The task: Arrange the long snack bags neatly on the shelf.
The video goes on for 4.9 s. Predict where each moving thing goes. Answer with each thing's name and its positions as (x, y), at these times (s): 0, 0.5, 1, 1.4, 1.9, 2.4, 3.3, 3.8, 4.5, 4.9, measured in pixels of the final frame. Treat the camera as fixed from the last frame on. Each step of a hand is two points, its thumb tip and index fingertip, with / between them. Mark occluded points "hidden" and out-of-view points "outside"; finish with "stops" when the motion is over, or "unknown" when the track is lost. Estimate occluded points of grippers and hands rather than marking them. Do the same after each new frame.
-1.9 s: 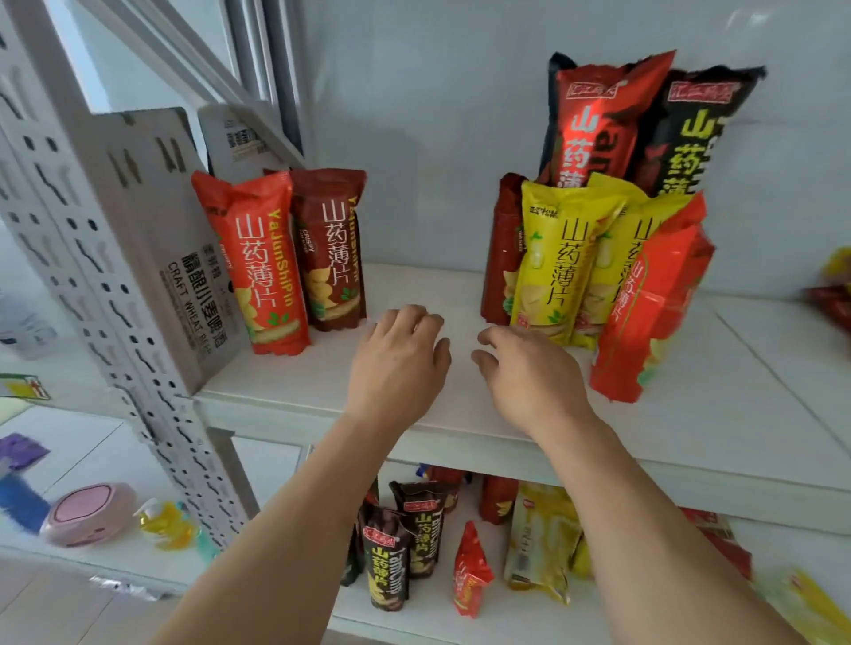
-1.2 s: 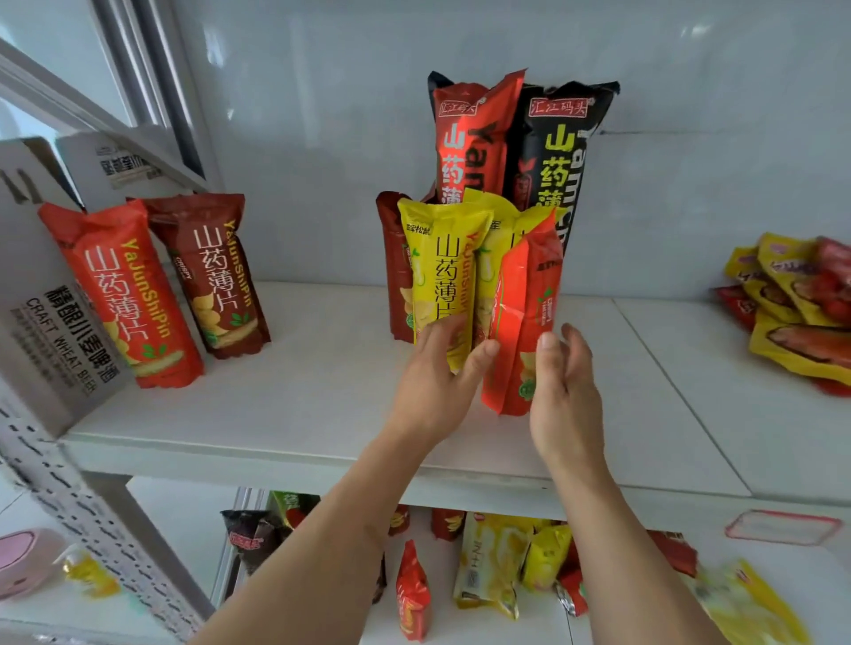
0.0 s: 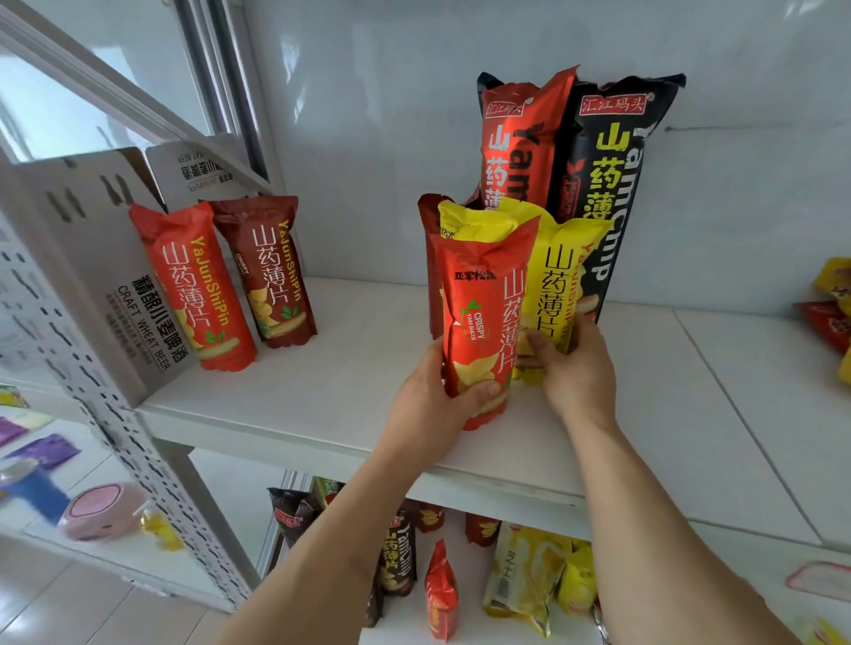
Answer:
small bright red yam chip bag: (481, 319) (337, 327) (223, 316) (203, 304) (199, 298) (194, 294) (184, 298) stops
small yellow yam chip bag: (468, 223) (371, 282) (354, 262) (344, 265) (346, 275) (346, 275) (365, 255) (375, 270) (345, 297) (275, 313)
small yellow yam chip bag: (556, 293) (426, 306) (302, 298) (273, 286) stops
small dark red yam chip bag: (432, 263) (432, 263) (432, 263) (432, 263) (432, 263) (449, 260) (430, 262) (434, 267) (405, 287) (355, 291)
left hand: (494, 384)/(462, 340) (349, 391)/(317, 346) (231, 370)/(203, 336) (212, 348)/(188, 323) (227, 344)/(162, 315) (225, 328)/(146, 315) (373, 293)/(342, 278) (388, 300)/(355, 281) (383, 350)/(320, 303) (323, 363)/(256, 324)
right hand: (530, 326)/(543, 315) (427, 343)/(448, 310) (306, 335)/(337, 301) (279, 325)/(315, 305) (351, 303)/(385, 298) (424, 285)/(462, 273) (416, 288)/(460, 279) (411, 303)/(443, 281) (388, 334)/(417, 291) (343, 344)/(366, 302)

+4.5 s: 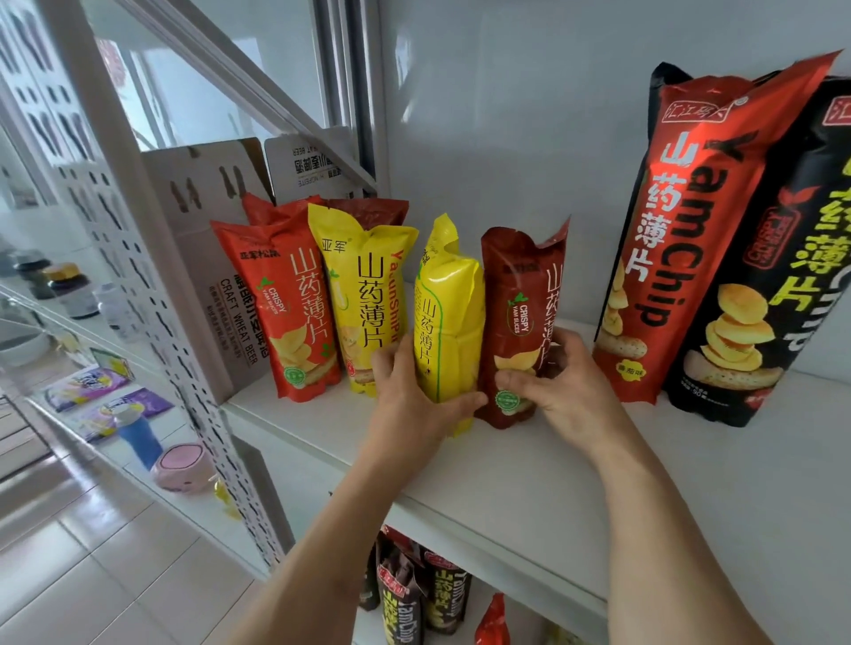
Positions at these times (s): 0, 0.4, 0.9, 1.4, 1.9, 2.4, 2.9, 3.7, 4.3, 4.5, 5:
small yellow yam chip bag: (448, 326) (371, 338) (336, 321) stops
small dark red yam chip bag: (520, 323) (463, 322) (427, 307) stops
tall red YamChip bag: (685, 233) (685, 233) (685, 233) (685, 233) (685, 233) (685, 233) (669, 239) (595, 245) (622, 252) (669, 272) (797, 293)
tall black YamChip bag: (774, 266) (774, 266) (774, 266) (774, 266) (774, 266) (774, 266) (816, 251) (725, 247) (701, 234) stops
left hand: (485, 395)/(417, 325) (417, 406)/(348, 343) (354, 379)/(326, 338) (330, 375)/(301, 341) (523, 367)/(521, 344) (668, 321)/(592, 277) (672, 338)/(617, 292) (598, 351)/(554, 304) (615, 388)/(578, 327) (647, 429)/(617, 357) (715, 458)/(681, 390)
right hand: (493, 377)/(530, 326) (439, 381)/(471, 333) (406, 363)/(437, 316) (437, 372)/(481, 335) (570, 371)/(585, 351) (775, 337)/outside (732, 345)/(775, 332) (671, 335)/(705, 312) (678, 338)/(697, 334) (673, 383)/(683, 354) (753, 424)/(803, 380)

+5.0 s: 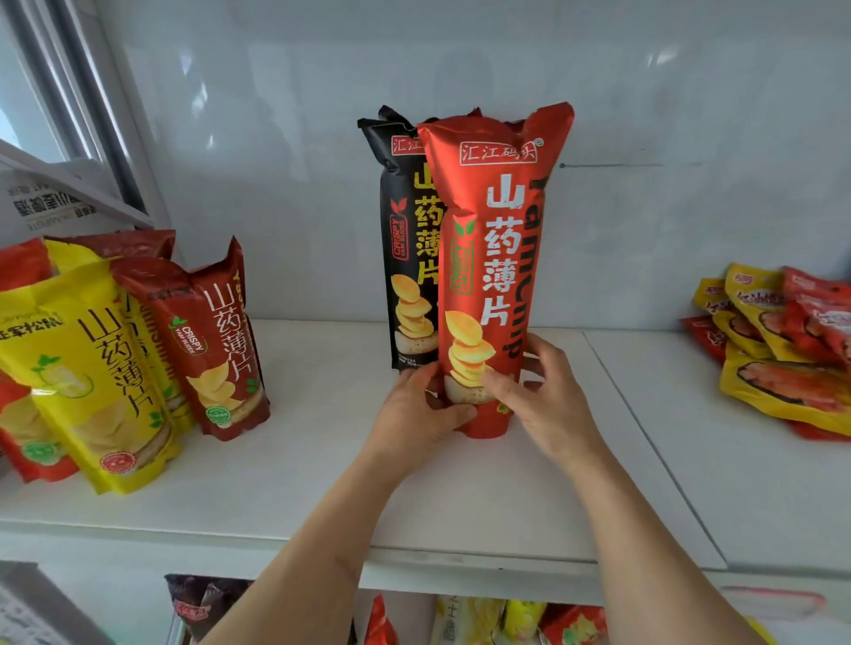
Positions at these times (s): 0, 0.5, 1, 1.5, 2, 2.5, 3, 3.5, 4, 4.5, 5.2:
tall red YamChip bag: (488, 273) (500, 261) (503, 251) (494, 245) (495, 245) (499, 244) (545, 244) stops
tall black YamChip bag: (455, 224) (455, 224) (455, 224) (455, 224) (455, 224) (455, 224) (455, 224) (455, 224) (455, 224) (427, 185) (385, 126)
tall red YamChip bag: hidden hidden hidden hidden hidden (472, 122) (526, 121) (519, 124) (514, 188) (510, 243) (510, 243)
left hand: (475, 406)/(450, 361) (470, 381)/(466, 372) (474, 368)/(461, 373) (473, 351)/(444, 340) (513, 342)/(472, 298) (514, 355)/(488, 304) (541, 345)/(524, 308) (549, 345)/(519, 307) (476, 340)/(468, 326) (377, 298)/(383, 297) (407, 283)/(386, 270)
right hand: (477, 373)/(508, 333) (476, 365)/(510, 327) (483, 322)/(516, 290) (484, 310)/(521, 276) (501, 269)/(506, 236) (506, 266)/(503, 241) (549, 274)/(546, 245) (549, 272)/(549, 245) (518, 304)/(586, 287) (403, 351)/(455, 310) (405, 340)/(453, 302)

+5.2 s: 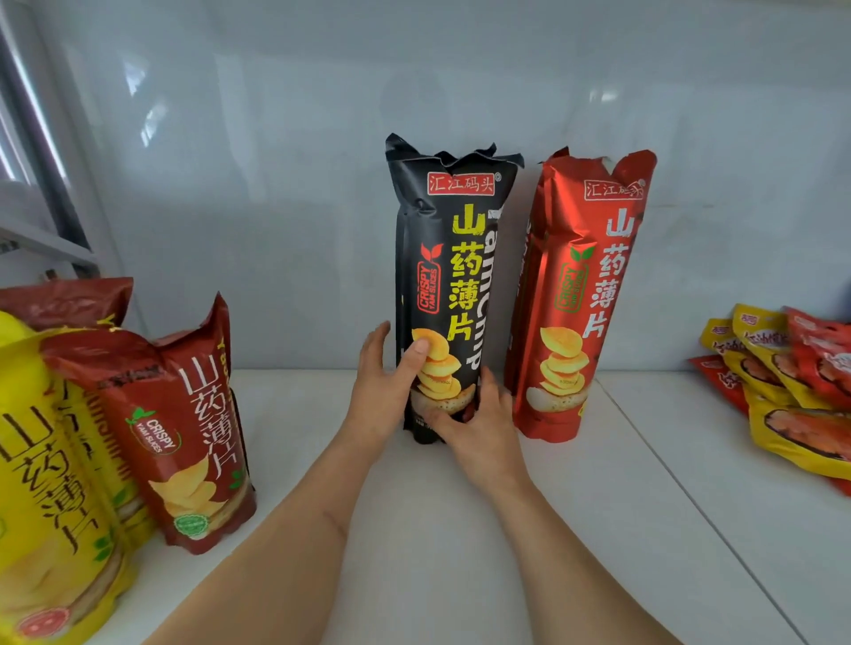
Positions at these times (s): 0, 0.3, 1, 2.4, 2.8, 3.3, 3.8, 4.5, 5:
small yellow yam chip bag: (47, 499) (47, 499) (47, 499) (47, 499) (47, 499) (47, 499) (47, 499) (59, 473) (58, 476)
small dark red yam chip bag: (173, 428) (173, 428) (173, 428) (173, 428) (173, 428) (173, 428) (173, 428) (213, 424) (220, 431)
tall black YamChip bag: (448, 295) (446, 295) (466, 301) stops
tall black YamChip bag: (406, 160) (403, 163) (526, 275) (435, 275) stops
left hand: (426, 337)/(392, 317) (429, 318)/(411, 313) (425, 290)/(461, 308) (370, 491)/(352, 486) (272, 571)/(255, 564) (20, 631)/(12, 574) (40, 566)/outside (65, 535)/(8, 489) outside
right hand: (422, 403)/(470, 354) (421, 408)/(471, 356) (442, 415)/(495, 362) (450, 482)/(452, 475) (374, 539)/(364, 529) (189, 557)/(222, 503) (142, 515)/(257, 426) (182, 507)/(214, 446) (162, 535)/(251, 450)

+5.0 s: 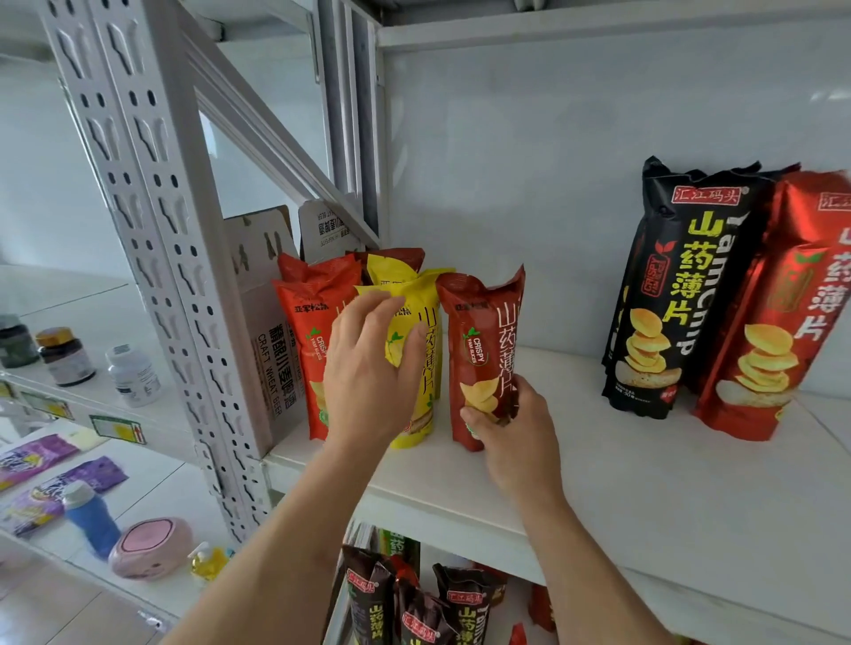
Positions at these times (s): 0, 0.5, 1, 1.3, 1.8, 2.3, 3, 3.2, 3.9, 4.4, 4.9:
small dark red yam chip bag: (396, 259) (396, 259) (401, 270) (448, 252) (536, 300) (563, 308) (558, 306) (558, 306) (561, 292) (571, 280) (571, 271)
small dark red yam chip bag: (483, 356) (492, 316) (492, 325) (512, 328) (561, 357) (575, 371) (568, 352) (566, 352) (567, 334) (576, 319) (575, 326)
left hand: (421, 322)/(398, 300) (433, 208)/(414, 217) (412, 256)/(400, 255) (468, 200)/(456, 202) (568, 249)/(553, 254) (558, 220)/(536, 228) (535, 281)/(567, 303) (529, 285)/(561, 303) (585, 358)/(546, 306) (590, 342)/(552, 306) (563, 361)/(525, 331)
right hand: (456, 406)/(493, 376) (470, 363)/(506, 337) (472, 365)/(507, 340) (493, 368)/(533, 342) (541, 399)/(591, 371) (541, 418)/(606, 382) (532, 392)/(587, 382) (529, 396)/(591, 378) (548, 382)/(575, 373) (556, 372)/(585, 365) (556, 390)/(577, 375)

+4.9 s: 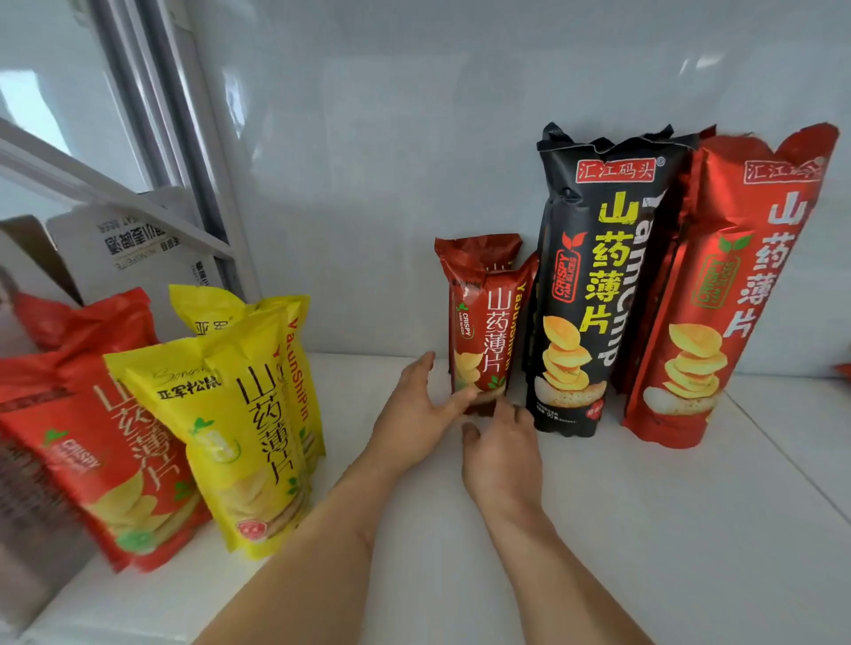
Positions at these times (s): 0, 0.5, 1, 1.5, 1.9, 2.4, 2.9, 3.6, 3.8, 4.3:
small yellow yam chip bag: (229, 432) (229, 432) (227, 438) (320, 435) (354, 428) (383, 425) (383, 427) (382, 394) (386, 371) (394, 332)
small yellow yam chip bag: (273, 352) (273, 352) (273, 352) (252, 365) (279, 366) (334, 351) (348, 344) (353, 310) (361, 292) (385, 261)
left hand: (475, 384)/(430, 347) (370, 507)/(365, 494) (208, 543)/(195, 493) (194, 452)/(206, 409) (219, 355)/(209, 346) (292, 354)/(331, 367) (302, 390)/(360, 383) (337, 371)/(345, 331) (345, 339)/(356, 316) (362, 296)/(393, 304)
right hand: (471, 419)/(495, 394) (413, 471)/(414, 436) (216, 534)/(224, 478) (272, 512)/(341, 434) (315, 505)/(380, 425) (345, 500)/(410, 417) (346, 504)/(414, 424) (353, 465)/(405, 418) (357, 434)/(408, 395) (369, 384)/(417, 363)

